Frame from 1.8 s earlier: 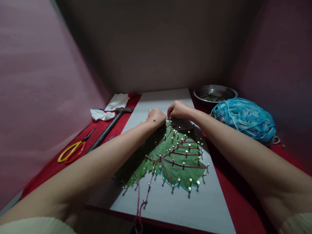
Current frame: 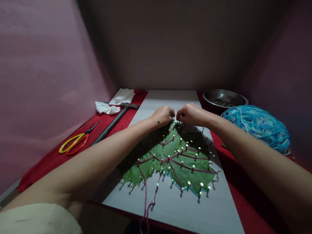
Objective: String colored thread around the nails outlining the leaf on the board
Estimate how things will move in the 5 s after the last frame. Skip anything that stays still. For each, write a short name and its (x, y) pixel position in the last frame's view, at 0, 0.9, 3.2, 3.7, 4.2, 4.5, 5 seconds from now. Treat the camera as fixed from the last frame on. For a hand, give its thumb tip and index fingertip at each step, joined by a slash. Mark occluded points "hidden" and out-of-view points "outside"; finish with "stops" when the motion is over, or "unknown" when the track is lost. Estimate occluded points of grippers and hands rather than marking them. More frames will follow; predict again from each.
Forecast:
pale strand of yarn: (175, 120) (174, 118) (175, 112) (174, 112) (175, 112) (175, 113) (178, 113)
left hand: (172, 119)/(175, 119) (165, 111)/(170, 111) unknown
right hand: (182, 119)/(176, 121) (181, 119)/(177, 121) (181, 116)/(179, 117) (181, 119)/(178, 121) (181, 121)/(176, 121) (183, 119)/(178, 120) (190, 121)/(179, 125)

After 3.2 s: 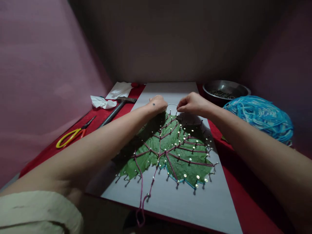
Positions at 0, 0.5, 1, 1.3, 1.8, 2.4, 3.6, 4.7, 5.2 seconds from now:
pale strand of yarn: (173, 105) (171, 104) (173, 105) (173, 106) (176, 106) (176, 107) (173, 110) (170, 110) (170, 106)
right hand: (179, 109)/(177, 110) (179, 112)/(176, 114) (179, 114)/(174, 115) (180, 112)/(176, 113) (188, 113)/(177, 119) (189, 114)/(178, 119) unknown

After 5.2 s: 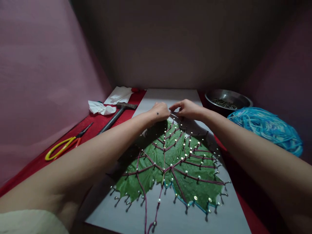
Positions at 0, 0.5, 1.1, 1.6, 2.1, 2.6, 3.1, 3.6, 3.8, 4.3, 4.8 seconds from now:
pale strand of yarn: (174, 115) (169, 115) (166, 116) (166, 117) (162, 113) (157, 117) (166, 119) (168, 118) (166, 118) stops
right hand: (176, 115)/(169, 111) (168, 116)/(171, 116) (164, 114)/(165, 114) (161, 114)/(164, 115) (161, 112)/(160, 113) (160, 115)/(158, 116) (166, 118)/(166, 119) (166, 115)/(165, 115) (168, 116)/(165, 117) stops

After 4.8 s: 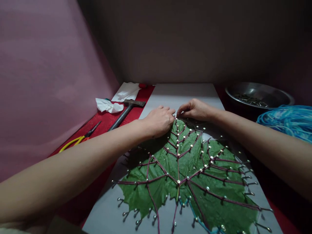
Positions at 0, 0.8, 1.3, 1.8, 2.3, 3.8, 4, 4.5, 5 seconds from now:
pale strand of yarn: (176, 116) (180, 101) (187, 91) (180, 103) (190, 109) (160, 118) (159, 118) (184, 113) (197, 112)
left hand: (169, 121)/(170, 123) (174, 114)/(173, 116) (164, 113)/(164, 117) (154, 117)/(153, 123) (166, 118)/(165, 124) (153, 124)/(152, 126) (152, 125)/(151, 126) stops
right hand: (180, 116)/(176, 118) (182, 99)/(180, 99) (194, 88)/(192, 88) (193, 100)/(195, 101) (200, 103)/(198, 104) (168, 125)/(168, 128) (165, 127)/(168, 129) (197, 107)/(186, 109) (262, 122)/(235, 126)

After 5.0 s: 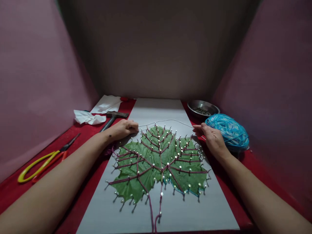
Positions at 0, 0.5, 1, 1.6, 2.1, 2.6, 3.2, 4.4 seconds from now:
pale strand of yarn: (170, 120) (171, 120) (170, 121) (169, 121) (170, 120) (176, 121) (178, 121) (196, 120)
right hand: (202, 123)/(193, 127) (200, 124)/(192, 129) (199, 125)/(192, 129) (199, 125)/(192, 130) (201, 125)/(194, 129) (236, 115)/(229, 113) (208, 134)/(203, 132) (271, 114)/(274, 111)

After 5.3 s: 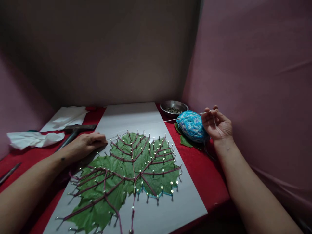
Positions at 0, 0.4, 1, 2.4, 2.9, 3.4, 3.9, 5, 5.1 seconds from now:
pale strand of yarn: (166, 121) (166, 121) (165, 122) (149, 130) (152, 127) (150, 129) (151, 128) (111, 138) (112, 138)
left hand: (107, 143)/(103, 147) (107, 143)/(103, 147) (108, 143)/(103, 147) (105, 145)/(104, 148) (107, 144)/(104, 148) (107, 145)/(105, 147) (107, 144)/(105, 147) (102, 148)/(100, 154) (102, 148)/(100, 155)
right hand: (212, 110)/(216, 107) (215, 111)/(220, 108) (218, 113)/(223, 108) (197, 120)/(196, 115) (188, 125)/(187, 125) (181, 132)/(179, 133) (179, 133)/(178, 134) (124, 138)/(116, 142) (125, 138)/(116, 142)

